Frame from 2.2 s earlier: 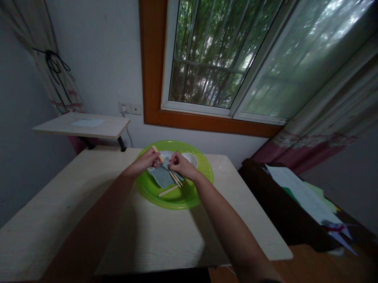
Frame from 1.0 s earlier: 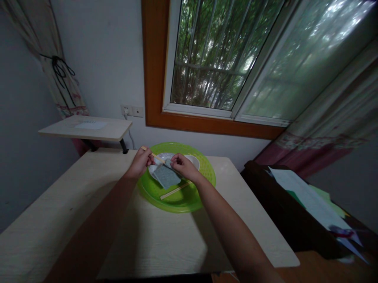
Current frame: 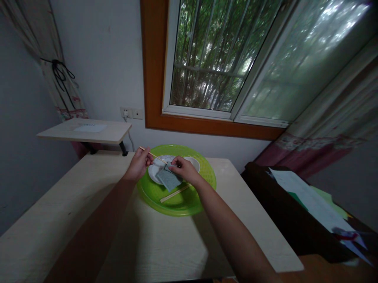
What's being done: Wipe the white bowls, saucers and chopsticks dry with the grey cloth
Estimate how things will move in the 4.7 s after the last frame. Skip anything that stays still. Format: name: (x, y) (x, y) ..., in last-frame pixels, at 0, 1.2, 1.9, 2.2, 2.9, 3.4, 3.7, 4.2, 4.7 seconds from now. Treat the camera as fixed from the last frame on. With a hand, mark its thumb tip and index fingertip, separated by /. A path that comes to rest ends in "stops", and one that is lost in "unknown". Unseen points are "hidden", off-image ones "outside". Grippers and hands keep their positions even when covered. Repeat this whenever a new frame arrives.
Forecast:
pair of wooden chopsticks: (158, 159) (161, 163) (158, 160) (167, 167) (166, 166) (161, 161) (169, 169) (167, 168) (175, 164)
left hand: (150, 148)/(147, 152) (154, 150)/(153, 155) (150, 147)/(150, 153) (162, 155)/(161, 160) (160, 154)/(160, 158) (153, 148)/(153, 154) (163, 156)/(162, 161) stops
right hand: (169, 168)/(172, 165) (168, 169)/(172, 166) (168, 169)/(171, 167) (168, 169)/(171, 167) (167, 170)/(171, 167) (167, 170)/(171, 168) (166, 170)/(170, 168) (167, 171)/(170, 169) (172, 160)/(176, 161)

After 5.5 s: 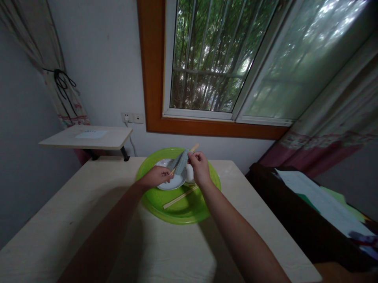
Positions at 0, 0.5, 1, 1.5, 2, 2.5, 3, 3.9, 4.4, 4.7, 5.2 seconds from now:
grey cloth: (181, 163) (179, 165) (189, 158) (191, 157) (179, 162) (181, 162) (188, 158) (179, 161) (186, 156) (177, 162) (185, 157)
left hand: (174, 177)/(172, 181) (172, 177)/(167, 181) (172, 177)/(168, 182) (173, 175)/(168, 181) (172, 173)/(168, 179) (172, 173)/(168, 179) (172, 171)/(168, 177) (171, 169)/(172, 172) (170, 168)/(169, 172) stops
right hand: (190, 153)/(192, 157) (185, 156)/(192, 158) (199, 150)/(204, 153) (202, 149)/(207, 153) (189, 153)/(195, 154) (190, 153)/(196, 152) (198, 151)/(205, 151) (183, 157)/(191, 153) (193, 152)/(200, 151) (181, 159)/(188, 154) (190, 153)/(198, 151)

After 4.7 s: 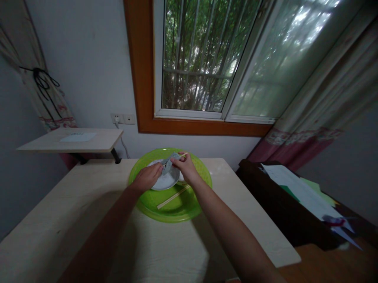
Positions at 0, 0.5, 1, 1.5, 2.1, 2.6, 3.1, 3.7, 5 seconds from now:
grey cloth: (169, 162) (177, 156) (178, 156) (180, 154) (186, 153) (171, 163) (170, 164) (186, 153) (179, 156)
left hand: (162, 168)/(162, 171) (162, 168)/(162, 172) (163, 168)/(162, 171) (162, 168)/(161, 172) (159, 165)/(158, 173) (162, 167)/(164, 173) (161, 167)/(163, 170) (161, 167)/(164, 162) (161, 168)/(166, 162)
right hand: (173, 158)/(180, 153) (182, 152)/(190, 151) (183, 152)/(192, 150) (182, 153)/(184, 152) (192, 150)/(192, 150) (175, 156)/(174, 159) (172, 158)/(174, 162) (193, 149)/(191, 151) (178, 155)/(178, 155)

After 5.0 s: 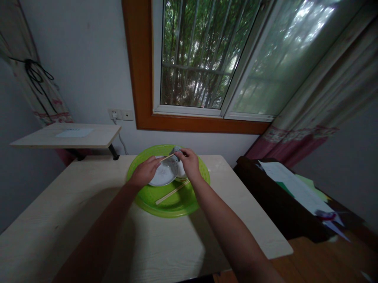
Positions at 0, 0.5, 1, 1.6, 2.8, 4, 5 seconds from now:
grey cloth: (178, 153) (180, 151) (167, 158) (169, 160) (172, 155) (172, 159) (172, 159)
left hand: (159, 164)/(165, 159) (159, 164)/(164, 159) (158, 163)/(161, 165) stops
right hand: (176, 152)/(176, 151) (183, 149)/(182, 149) (166, 160)/(163, 156) (169, 158)/(166, 154) (178, 150)/(176, 156) (173, 154)/(169, 152) (173, 156)/(169, 152)

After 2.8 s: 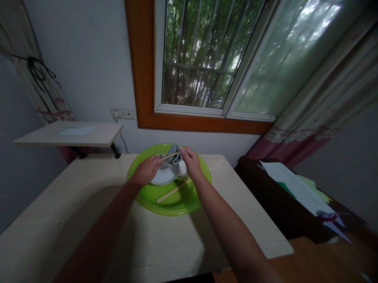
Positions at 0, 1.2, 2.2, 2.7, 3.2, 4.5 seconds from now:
right hand: (181, 149)/(178, 155) (175, 153)/(171, 151) (175, 155)/(171, 151) (174, 156)/(170, 152) (171, 158)/(167, 155) (182, 149)/(181, 148)

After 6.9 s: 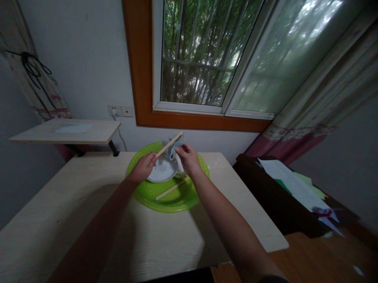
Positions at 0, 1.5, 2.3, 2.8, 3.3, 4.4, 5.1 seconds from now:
grey cloth: (171, 149) (178, 146) (170, 157) (163, 169) (164, 173) (164, 172) (168, 166)
pair of wooden chopsticks: (167, 147) (171, 153) (172, 154) (164, 171) (151, 160) (151, 160) (144, 155)
left hand: (157, 158)/(159, 161) (161, 162)/(161, 167) (154, 154)/(156, 157) (157, 155)/(155, 161) (143, 148)/(141, 154) (143, 148)/(140, 152) (129, 145)/(126, 151)
right hand: (176, 148)/(177, 143) (181, 146)/(189, 144) (173, 151)/(174, 150) (160, 169)/(162, 168) (160, 172)/(163, 172) (160, 170)/(162, 170) (166, 162)/(167, 161)

